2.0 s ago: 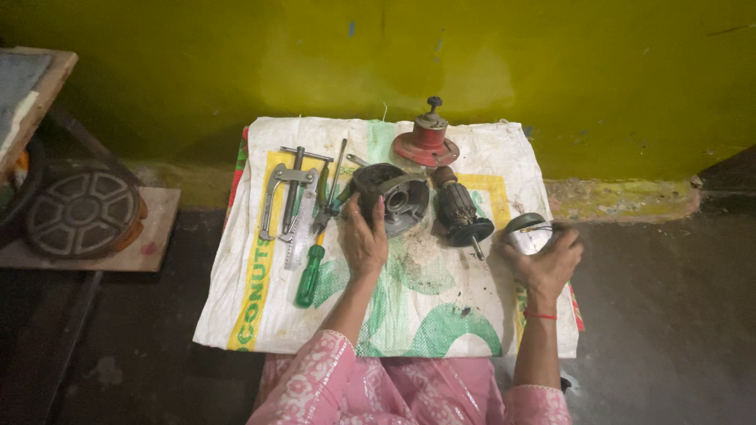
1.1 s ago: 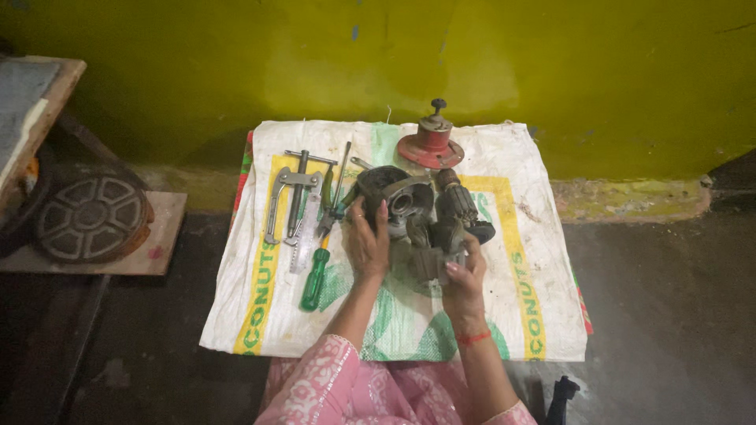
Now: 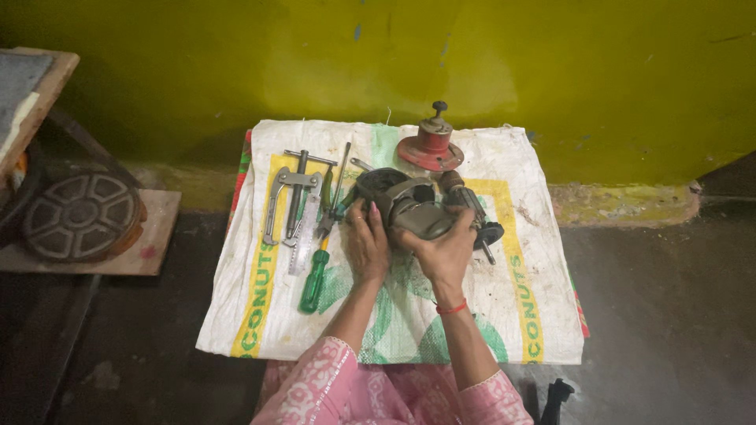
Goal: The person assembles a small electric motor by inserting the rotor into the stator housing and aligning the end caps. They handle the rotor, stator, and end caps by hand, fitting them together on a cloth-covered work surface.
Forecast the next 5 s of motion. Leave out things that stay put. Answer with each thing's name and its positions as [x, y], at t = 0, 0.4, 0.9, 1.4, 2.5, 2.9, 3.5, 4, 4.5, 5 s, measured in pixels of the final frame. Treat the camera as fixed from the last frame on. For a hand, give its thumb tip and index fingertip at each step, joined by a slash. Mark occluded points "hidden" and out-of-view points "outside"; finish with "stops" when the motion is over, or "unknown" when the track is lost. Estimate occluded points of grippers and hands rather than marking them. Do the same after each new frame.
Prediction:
curved metal stator half with coil: [422, 222] [415, 222] [414, 244] [417, 245] [417, 246] [416, 245] [415, 243] [422, 245] [417, 259] [442, 265]
left hand: [374, 207]/[360, 198] [374, 205]/[361, 197] [391, 211]/[359, 196] [406, 208]/[396, 193] [405, 207]/[380, 190] [404, 207]/[379, 193] stops
right hand: [400, 230]/[448, 210] [392, 234]/[441, 209] [382, 262]/[447, 216] [381, 271]/[448, 225] [389, 264]/[447, 226] [386, 264]/[444, 225] [394, 256]/[436, 220] [403, 253]/[447, 220] [393, 273]/[437, 235] [436, 262]/[460, 240]

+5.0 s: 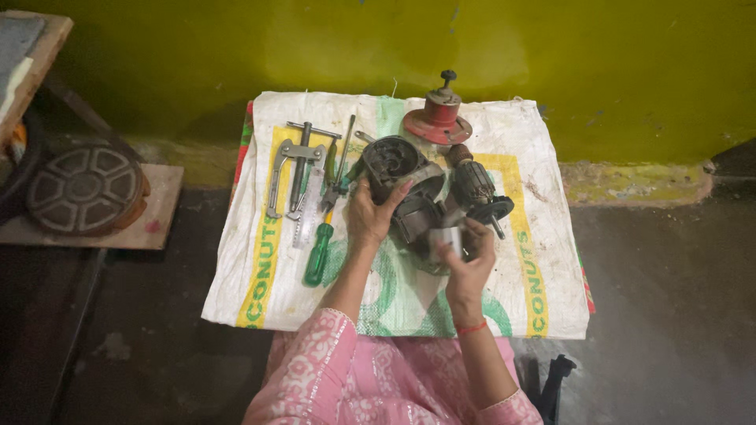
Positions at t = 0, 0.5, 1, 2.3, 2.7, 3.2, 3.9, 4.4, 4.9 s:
curved metal stator half with coil: [445, 243] [427, 217] [420, 217] [425, 219] [428, 216] [422, 212] stops
left hand: [409, 185]/[383, 175] [409, 185]/[381, 174] [408, 185]/[383, 176] [410, 188]/[385, 174] [414, 197]/[392, 173] [409, 189]/[391, 171] [409, 187]/[385, 172] [408, 187]/[373, 163] [385, 208]/[364, 173]
right hand: [439, 239]/[465, 218] [406, 227]/[440, 197] [400, 228]/[437, 193] [403, 243]/[451, 207] [403, 241]/[453, 205] [401, 238]/[445, 201] [403, 246]/[453, 195] [403, 246]/[453, 196] [402, 229]/[446, 195]

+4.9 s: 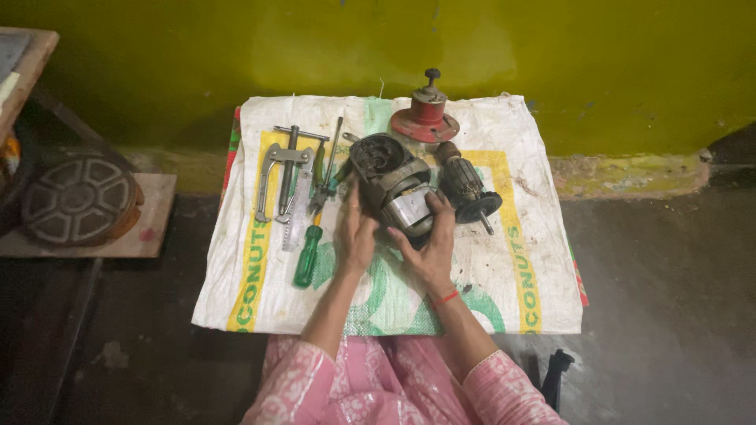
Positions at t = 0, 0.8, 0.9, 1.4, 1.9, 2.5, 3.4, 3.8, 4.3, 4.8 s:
left hand: [373, 210]/[351, 176] [405, 241]/[363, 177] [407, 243]/[363, 178] [403, 236]/[362, 177] [403, 234]/[362, 177] [392, 229]/[362, 178] [391, 233]/[361, 178] [393, 228]/[361, 176] [389, 231]/[363, 178] [390, 235]/[363, 179]

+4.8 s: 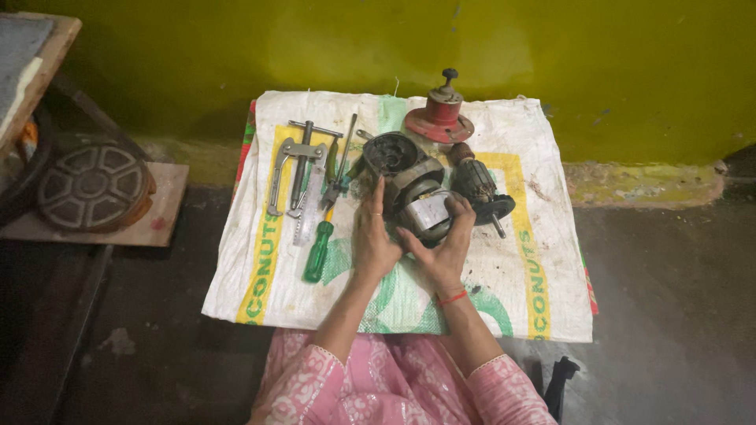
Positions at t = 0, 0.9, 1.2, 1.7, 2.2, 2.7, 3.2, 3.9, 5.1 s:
curved metal stator half with coil: [429, 213] [431, 212] [432, 212] [443, 239] [436, 234] [437, 237] [447, 224] [435, 229] [450, 227]
left hand: [402, 234]/[378, 177] [419, 252]/[397, 216] [425, 256]/[394, 217] [419, 249]/[393, 211] [411, 216]/[414, 226] [423, 231]/[420, 226] [419, 239]/[392, 225] [415, 279]/[405, 203] [415, 265]/[399, 197]
right hand: [405, 229]/[450, 200] [457, 212]/[452, 195] [457, 214]/[453, 194] [458, 239]/[457, 213] [417, 256]/[457, 206] [417, 264]/[452, 213] [422, 250]/[471, 191] [421, 266]/[440, 191] [439, 264]/[446, 195]

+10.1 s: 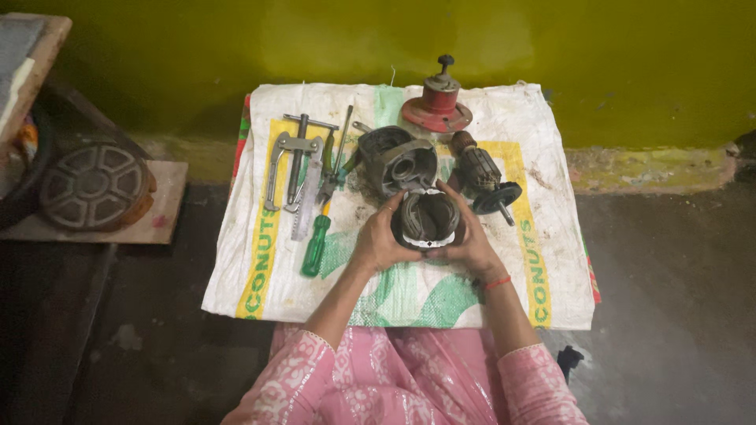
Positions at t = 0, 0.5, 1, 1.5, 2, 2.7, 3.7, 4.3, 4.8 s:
curved metal stator half with coil: [442, 220] [444, 220] [452, 236] [451, 235] [435, 223] [431, 214] [435, 217] stops
right hand: [429, 261]/[439, 184] [424, 247]/[445, 191] [468, 200]/[453, 217] [434, 242]/[452, 195] [437, 173]/[436, 189] [446, 234]/[436, 168] [427, 255]/[432, 188] stops

